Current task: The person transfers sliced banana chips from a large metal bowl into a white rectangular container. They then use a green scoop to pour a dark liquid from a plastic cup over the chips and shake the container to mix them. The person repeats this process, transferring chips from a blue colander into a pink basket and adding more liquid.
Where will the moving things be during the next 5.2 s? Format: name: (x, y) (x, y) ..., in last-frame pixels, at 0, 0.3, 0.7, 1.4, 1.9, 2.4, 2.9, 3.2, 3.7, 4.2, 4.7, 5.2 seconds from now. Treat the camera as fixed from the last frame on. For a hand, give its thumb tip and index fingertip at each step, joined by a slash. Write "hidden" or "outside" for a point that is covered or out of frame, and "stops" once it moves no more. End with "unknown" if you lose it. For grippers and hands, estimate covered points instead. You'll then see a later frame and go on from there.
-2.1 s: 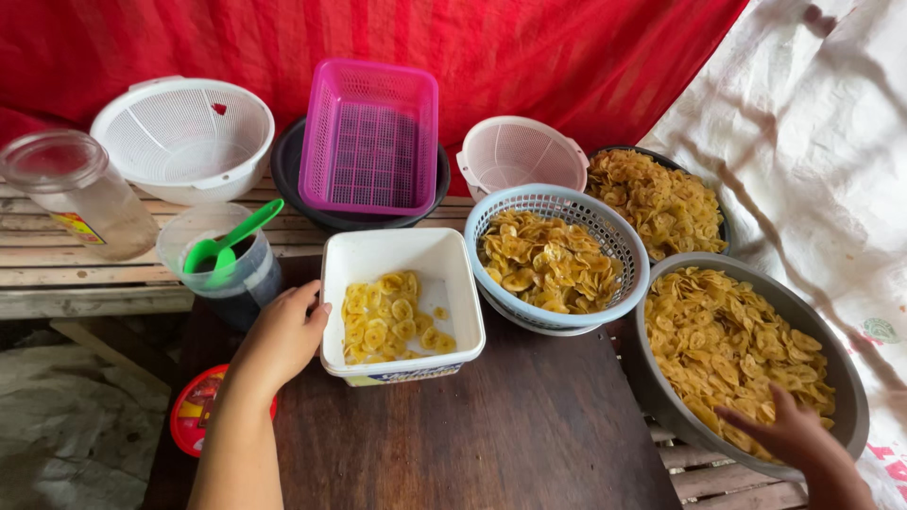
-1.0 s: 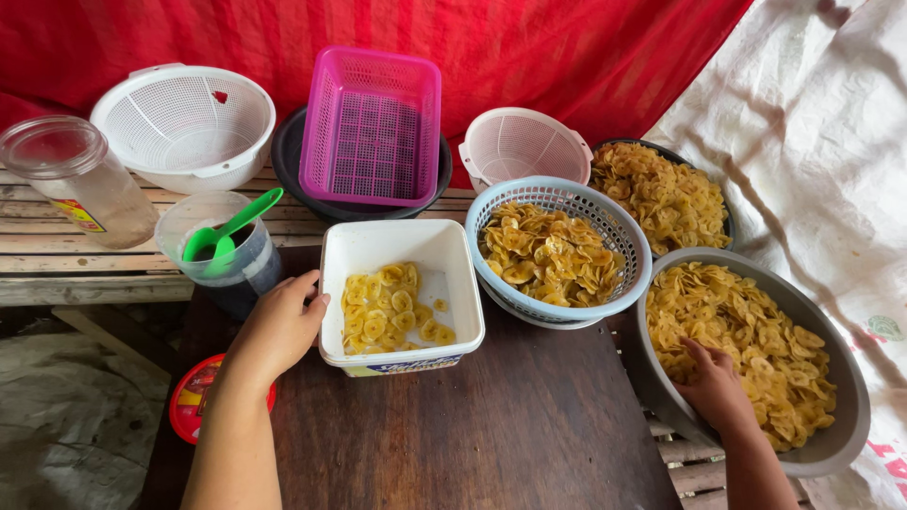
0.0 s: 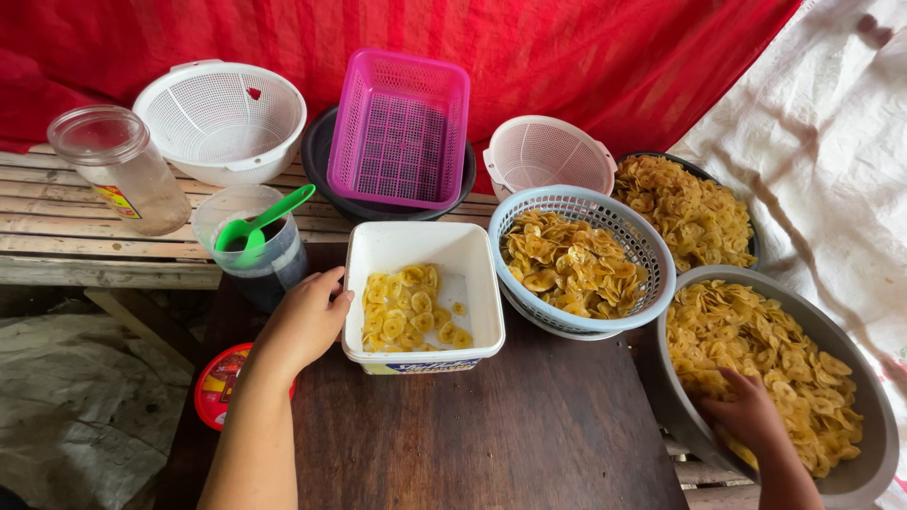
handful of banana chips: (720, 384) (757, 368) (769, 255) (423, 321) hidden hidden hidden hidden hidden hidden hidden hidden
handful of banana chips: hidden hidden hidden hidden hidden hidden (695, 356) (760, 348) (696, 219) (416, 302) hidden hidden
left hand: (349, 293)/(345, 276) (348, 294)/(345, 275) (357, 300)/(352, 280) (363, 308)/(345, 273) (352, 293)/(343, 281) (352, 293)/(346, 279) (354, 294)/(348, 281) (355, 294)/(349, 280) (352, 294)/(345, 281) (211, 245)/(183, 223) (234, 248)/(217, 221) (217, 255)/(213, 225)
right hand: (699, 402)/(719, 365) (747, 371)/(754, 363) (754, 263)/(766, 238) (419, 276)/(418, 270) (695, 362)/(751, 336) (667, 359)/(694, 334) (680, 360)/(705, 340) (734, 348)/(765, 338) (686, 213)/(702, 182) (390, 248)/(396, 224) (299, 196)/(291, 190) (297, 217)/(296, 217)

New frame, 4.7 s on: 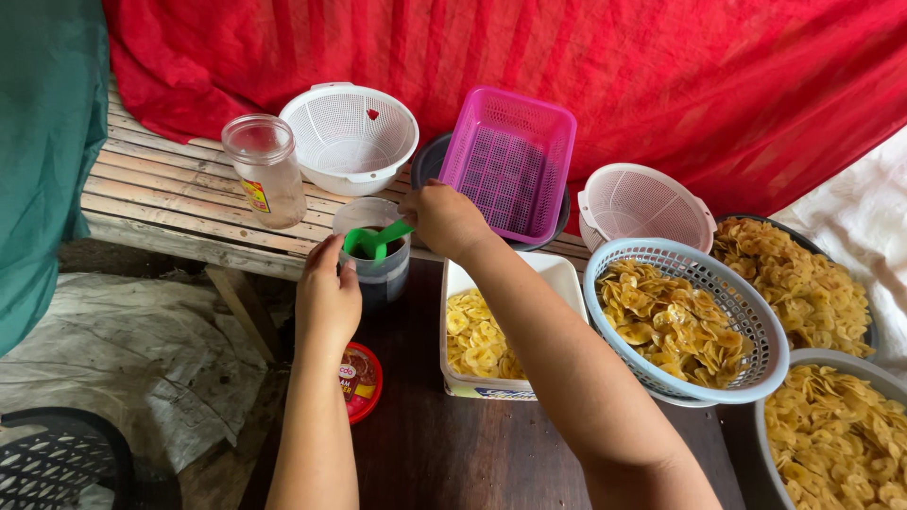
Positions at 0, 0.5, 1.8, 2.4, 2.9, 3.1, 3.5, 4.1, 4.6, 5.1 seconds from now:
green plastic scoop: (380, 238) (376, 249) (500, 253) (524, 251) (378, 233) (366, 250) (383, 240) (425, 217) (515, 280) (460, 206)
left hand: (350, 259)/(339, 232) (336, 263)/(336, 236) (439, 323)/(428, 320) (368, 291)/(364, 290) (341, 281)/(330, 251) (343, 285)/(333, 250) (347, 283)/(334, 250) (349, 282)/(340, 257) (423, 305)/(412, 319) (322, 279)/(314, 253)
right hand: (411, 219)/(403, 212) (404, 237)/(402, 236) (550, 252)/(539, 257) (570, 253)/(570, 245) (405, 233)/(399, 220) (387, 245)/(382, 238) (422, 221)/(420, 222) (480, 213)/(474, 216) (553, 289)/(545, 270) (515, 202)/(512, 202)

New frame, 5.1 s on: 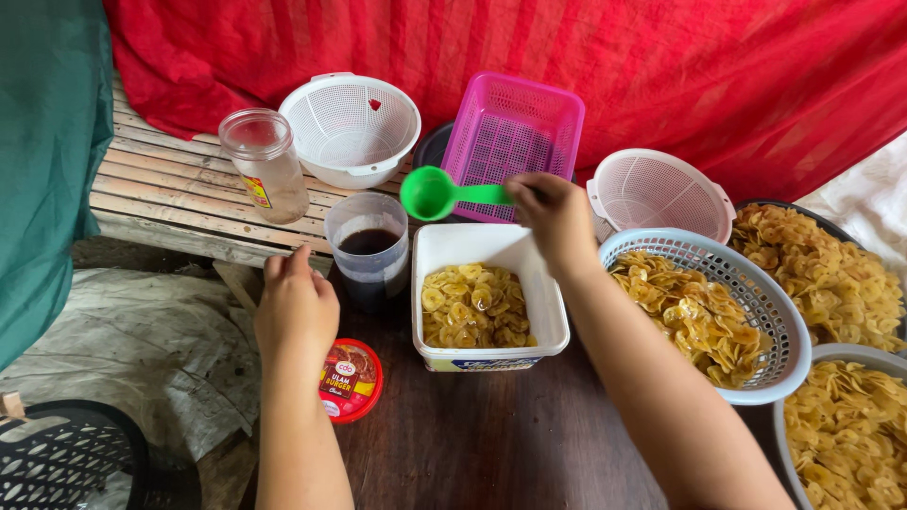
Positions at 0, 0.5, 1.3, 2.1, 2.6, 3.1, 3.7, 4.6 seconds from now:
white rectangular plastic container: (488, 296) (488, 296) (488, 296) (488, 296) (488, 296) (492, 293) (512, 273) (503, 291)
green plastic scoop: (452, 194) (363, 243) (392, 213) (503, 274) (382, 224) (372, 241) stops
left hand: (315, 272)/(307, 247) (336, 279)/(326, 243) (341, 275)/(337, 252) (429, 309)/(412, 323) (428, 303)/(416, 328) (425, 289)/(418, 299) (441, 289)/(442, 265) (429, 290)/(436, 274)
right hand: (509, 188)/(506, 187) (376, 230)/(377, 229) (448, 200)/(445, 204) (543, 293)/(531, 276) (426, 203)/(428, 181) (553, 307)/(569, 266) (583, 314)/(594, 266) (572, 316)/(582, 266)

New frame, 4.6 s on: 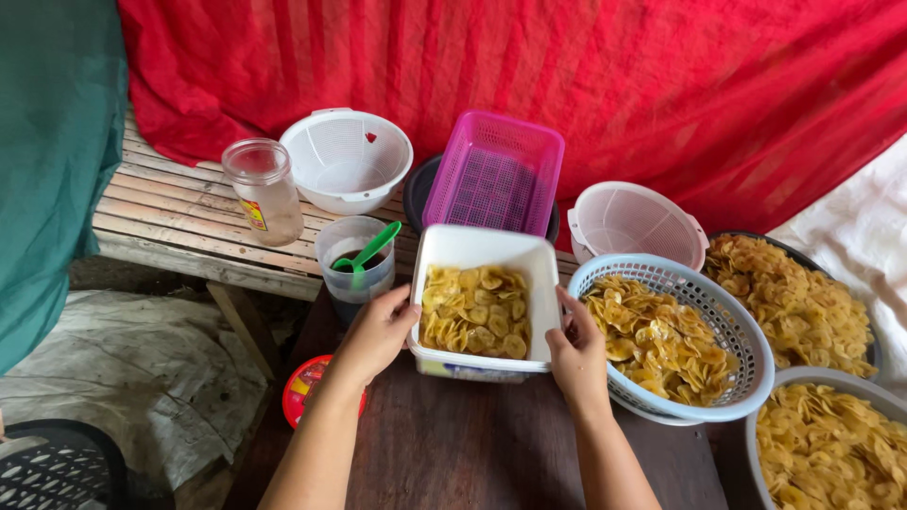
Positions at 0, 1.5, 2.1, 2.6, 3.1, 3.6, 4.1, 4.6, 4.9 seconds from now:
white rectangular plastic container: (486, 302) (483, 291) (482, 311) (483, 304) (491, 290) (496, 277) (492, 283) (486, 296) (494, 290)

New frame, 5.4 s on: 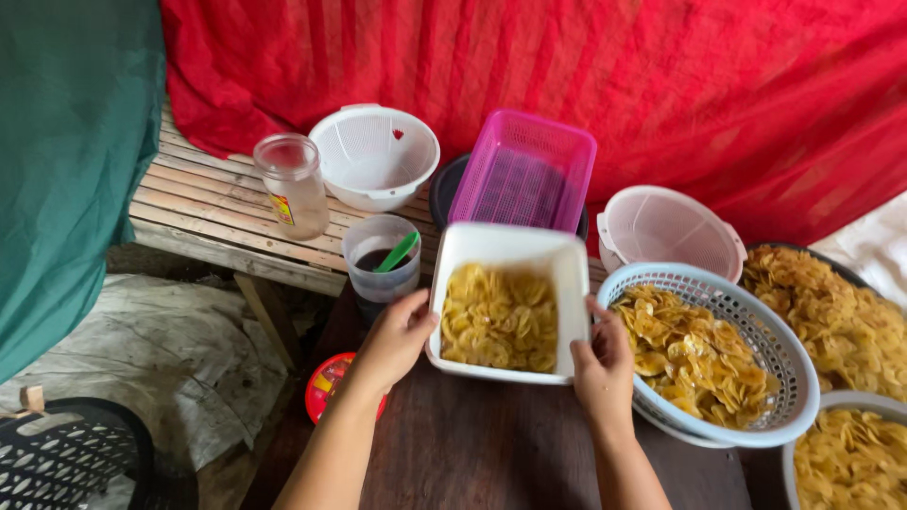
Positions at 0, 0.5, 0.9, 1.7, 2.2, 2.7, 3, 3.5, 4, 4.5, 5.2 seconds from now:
white rectangular plastic container: (509, 303) (506, 310) (517, 285) (517, 283) (515, 290) (512, 292) (513, 292) (511, 298) (504, 314) (507, 311) (519, 281)

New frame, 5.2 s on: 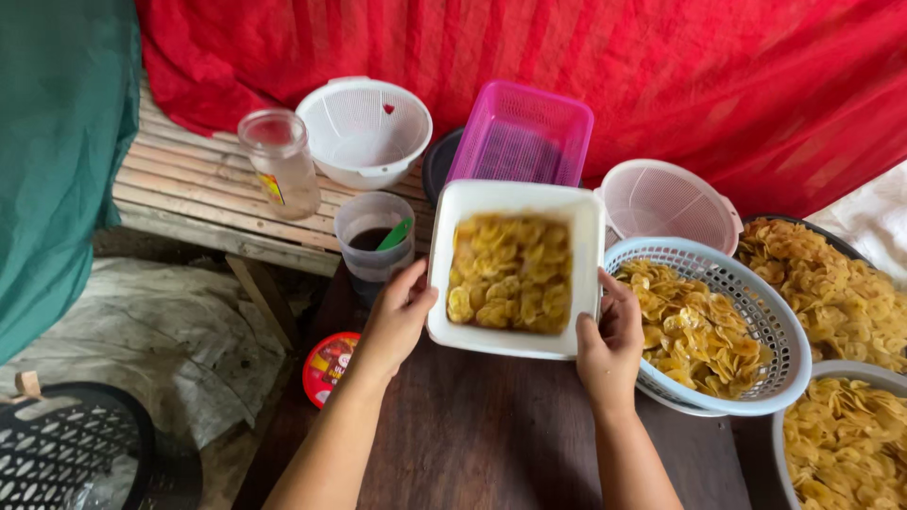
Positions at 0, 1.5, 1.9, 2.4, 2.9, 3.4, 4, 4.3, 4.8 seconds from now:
white rectangular plastic container: (514, 269) (499, 309) (509, 284) (509, 285) (504, 299) (502, 302) (511, 278) (510, 272) (505, 274)
left hand: (436, 297)/(435, 273) (436, 303)/(443, 285) (434, 304)/(436, 282) (437, 300)/(438, 279) (436, 298)/(440, 276) (434, 288)/(432, 268) (432, 285)/(427, 268) (430, 286)/(424, 269) (425, 281)/(422, 266)
right hand: (581, 321)/(596, 280) (570, 330)/(577, 288) (574, 329)/(587, 288) (576, 322)/(587, 280) (573, 328)/(580, 282) (571, 329)/(580, 287) (578, 323)/(592, 280) stops

